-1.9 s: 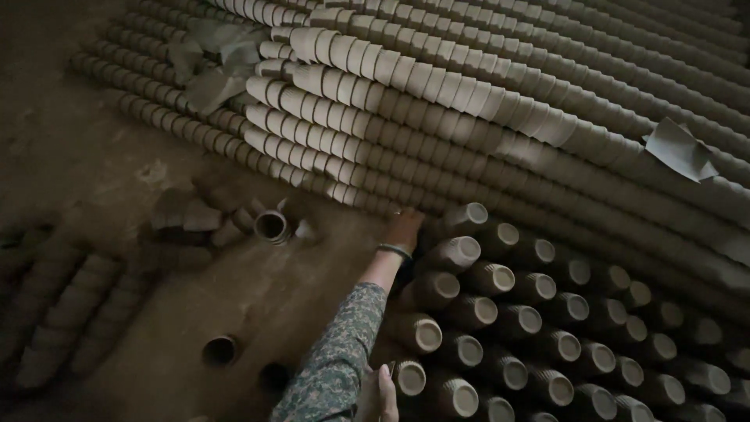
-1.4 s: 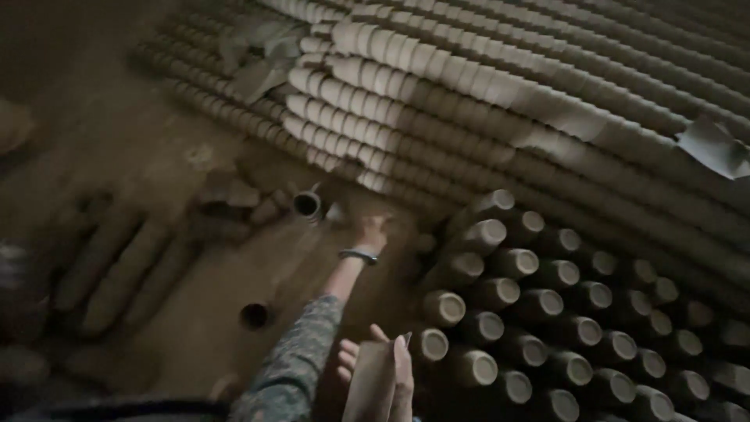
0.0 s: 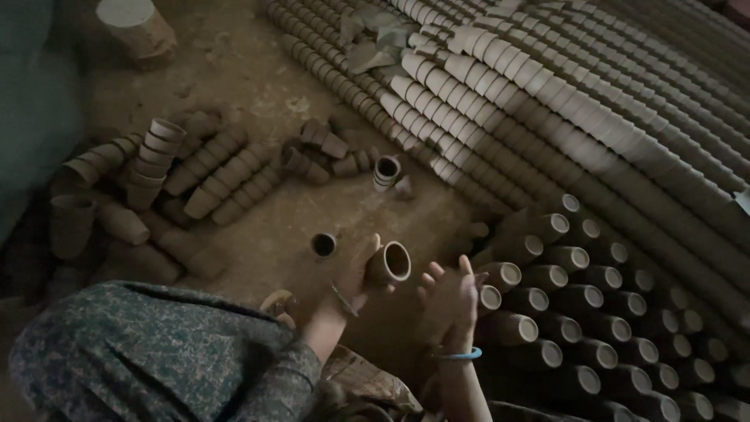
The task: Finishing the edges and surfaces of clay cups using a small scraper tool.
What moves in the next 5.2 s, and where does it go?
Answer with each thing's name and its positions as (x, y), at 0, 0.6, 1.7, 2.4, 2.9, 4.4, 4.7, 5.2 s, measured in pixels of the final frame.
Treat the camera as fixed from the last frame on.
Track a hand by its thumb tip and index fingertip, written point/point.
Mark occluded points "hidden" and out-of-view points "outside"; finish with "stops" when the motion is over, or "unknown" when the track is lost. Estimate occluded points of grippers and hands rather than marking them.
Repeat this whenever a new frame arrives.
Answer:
flat rectangular scraper: (445, 305) (436, 300) (418, 306) (438, 291) (421, 323) (439, 311) (418, 303) (436, 309)
small clay cup: (389, 264) (415, 296) (404, 280) (409, 291) (414, 303) (409, 299) (410, 289) (415, 304)
left hand: (376, 242)/(389, 251) (424, 287)/(429, 289) (398, 259)/(404, 272) (410, 277)/(407, 280) (415, 276)/(408, 283) (411, 282)/(414, 286) (400, 272)/(411, 284) (414, 280)/(412, 289)
right hand: (468, 278)/(462, 257) (417, 281)/(429, 258) (390, 304)/(444, 261) (416, 280)/(429, 262) (431, 276)/(408, 278) (446, 275)/(448, 271) (398, 296)/(448, 258) (423, 279)/(420, 266)

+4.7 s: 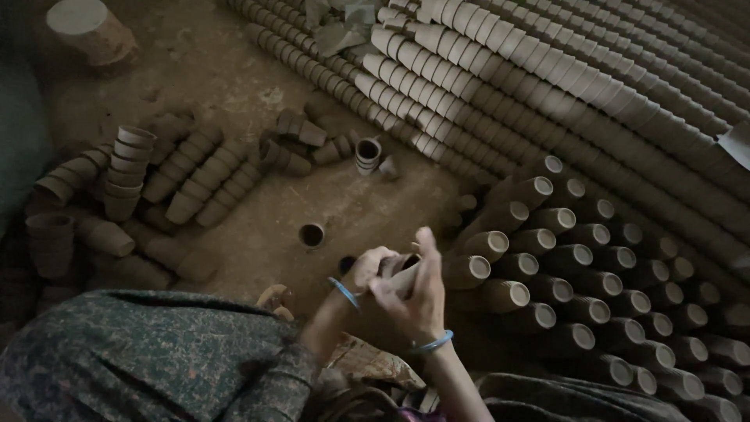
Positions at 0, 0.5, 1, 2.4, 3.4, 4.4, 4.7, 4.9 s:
flat rectangular scraper: (402, 281) (424, 285) hidden (408, 283) (396, 288) (411, 290) (416, 291) (419, 291)
small clay cup: (398, 268) (400, 283) (427, 252) (387, 244) (377, 245) (389, 242) (389, 252) (377, 244)
left hand: (387, 253)/(399, 263) (398, 259)/(397, 268) (397, 237)/(426, 232) (377, 234)/(381, 219) (367, 232)/(374, 221) (384, 237)/(377, 230) (386, 240)/(379, 229) (372, 225)/(371, 228)
right hand: (381, 277)/(427, 233) (407, 257)/(404, 244) (398, 279)/(381, 270) (404, 253)/(393, 229) (390, 274)/(397, 247) (389, 279)/(410, 244) (400, 271)/(413, 242) (422, 280)/(429, 254)

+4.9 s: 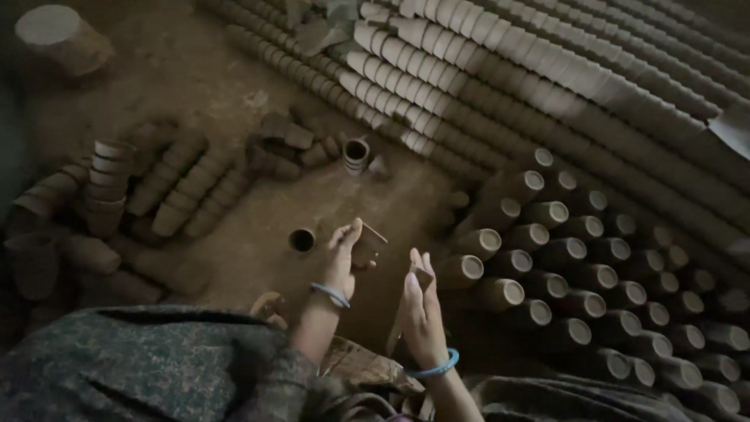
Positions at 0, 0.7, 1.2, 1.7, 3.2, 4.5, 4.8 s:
flat rectangular scraper: (410, 293) (409, 329) (414, 327) (422, 314) (382, 265) (395, 290) (411, 278)
small clay cup: (367, 245) (462, 188) stops
small clay cup: (341, 266) (341, 266) (341, 266) (341, 266) hidden (380, 280) (387, 276)
left hand: (361, 226)/(361, 227) (457, 191)/(468, 173) (463, 194)/(468, 189) (380, 253)/(382, 221) (390, 251)/(394, 264) (392, 244)/(401, 250) (392, 254)/(392, 263)
right hand: (413, 282)/(420, 254) (427, 295)/(408, 282) (434, 295)/(415, 283) (449, 278)/(430, 265) (364, 265)/(378, 224) (370, 316)/(371, 256) (384, 275)/(401, 239)

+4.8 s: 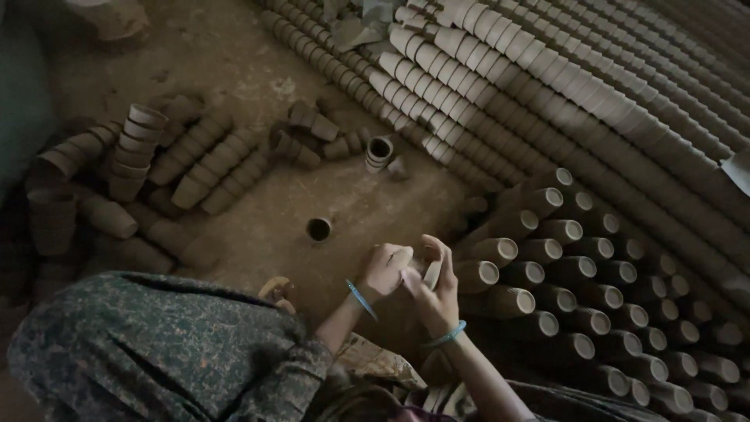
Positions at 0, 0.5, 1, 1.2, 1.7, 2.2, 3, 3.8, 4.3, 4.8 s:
flat rectangular scraper: (431, 277) (420, 283) (433, 278) (415, 288) (415, 284) (442, 295) (459, 288) (453, 294) hidden hidden
small clay cup: (410, 272) (409, 280) (415, 275) (405, 282) (406, 276) (419, 283) (421, 285) (430, 257) (411, 246) (403, 242)
left hand: (412, 253)/(410, 263) (407, 269)/(410, 260) (414, 259)/(412, 266) (413, 264)/(415, 268) (414, 267)/(413, 272) (418, 260)/(420, 265) (411, 253)/(419, 269) (412, 244)/(428, 230) (406, 239)/(407, 222) (402, 242)/(409, 226)
right hand: (407, 271)/(424, 240) (394, 296)/(421, 252) (410, 279)/(418, 255) (391, 299)/(418, 256) (400, 288)/(422, 251) (426, 265)/(420, 252) (459, 249)/(436, 248) (459, 247)/(440, 238) (407, 275)/(437, 240) (411, 272)/(434, 234)

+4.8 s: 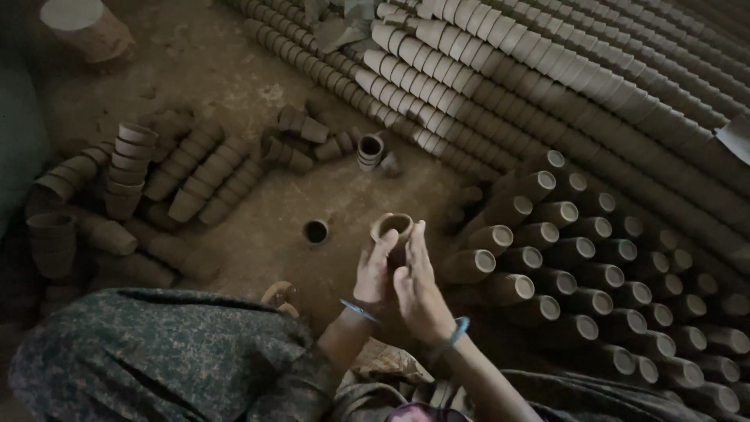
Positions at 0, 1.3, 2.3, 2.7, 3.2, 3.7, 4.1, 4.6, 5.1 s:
flat rectangular scraper: hidden hidden (429, 245) (421, 266) (412, 290) (428, 296) (433, 291) (424, 286) (415, 285)
small clay cup: (394, 236) (397, 240) (412, 251) (401, 239) (413, 220) (462, 203) stops
left hand: (392, 236)/(399, 220) (383, 239)/(394, 224) (388, 243)/(405, 231) (381, 234)/(396, 227) (404, 208)/(400, 199) (454, 208)/(458, 192) (462, 214)/(467, 210) (395, 206)/(404, 188) (325, 241)/(297, 213)
right hand: (402, 266)/(423, 225) (396, 266)/(415, 226) (425, 246)/(413, 225) (390, 271)/(406, 234) (453, 268)/(422, 268) (466, 277)/(435, 274) (470, 270)/(432, 266) (471, 269)/(438, 267) (457, 265)/(427, 262)

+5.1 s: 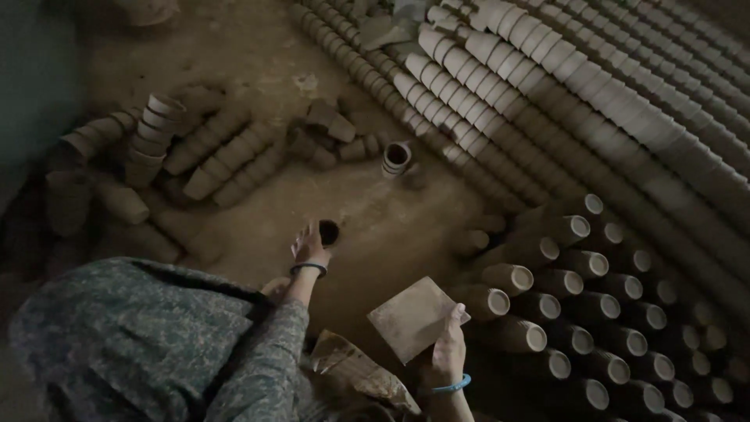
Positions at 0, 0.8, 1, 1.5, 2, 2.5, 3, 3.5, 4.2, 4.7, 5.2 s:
flat rectangular scraper: (416, 319) (414, 299) (395, 305) (439, 321) (440, 298) (447, 292) (419, 333) (432, 315) (449, 310) (447, 326) (455, 315)
small clay cup: (326, 232) (371, 267) (385, 278) (425, 309) (413, 285) (424, 309) (431, 287) (406, 273) (426, 308) (437, 276) (425, 266)
left hand: (333, 250)/(310, 217) (401, 259)/(415, 260) (412, 270)/(422, 272) (427, 292)/(433, 296) (405, 263)/(415, 279) (427, 293)/(422, 302) (418, 271)/(418, 279) (415, 274)/(416, 275) (427, 284)/(422, 293) (409, 252)/(440, 268) (396, 239)/(429, 243)
right hand: (464, 307)/(433, 296) (407, 305)/(428, 263) (369, 335)/(402, 266) (438, 273)/(449, 258) (422, 299)/(465, 251) (431, 279)/(450, 244) (465, 290)/(424, 276) (409, 317)/(472, 266) (441, 282)/(441, 265) (459, 281)/(433, 268) (493, 279)/(453, 262)

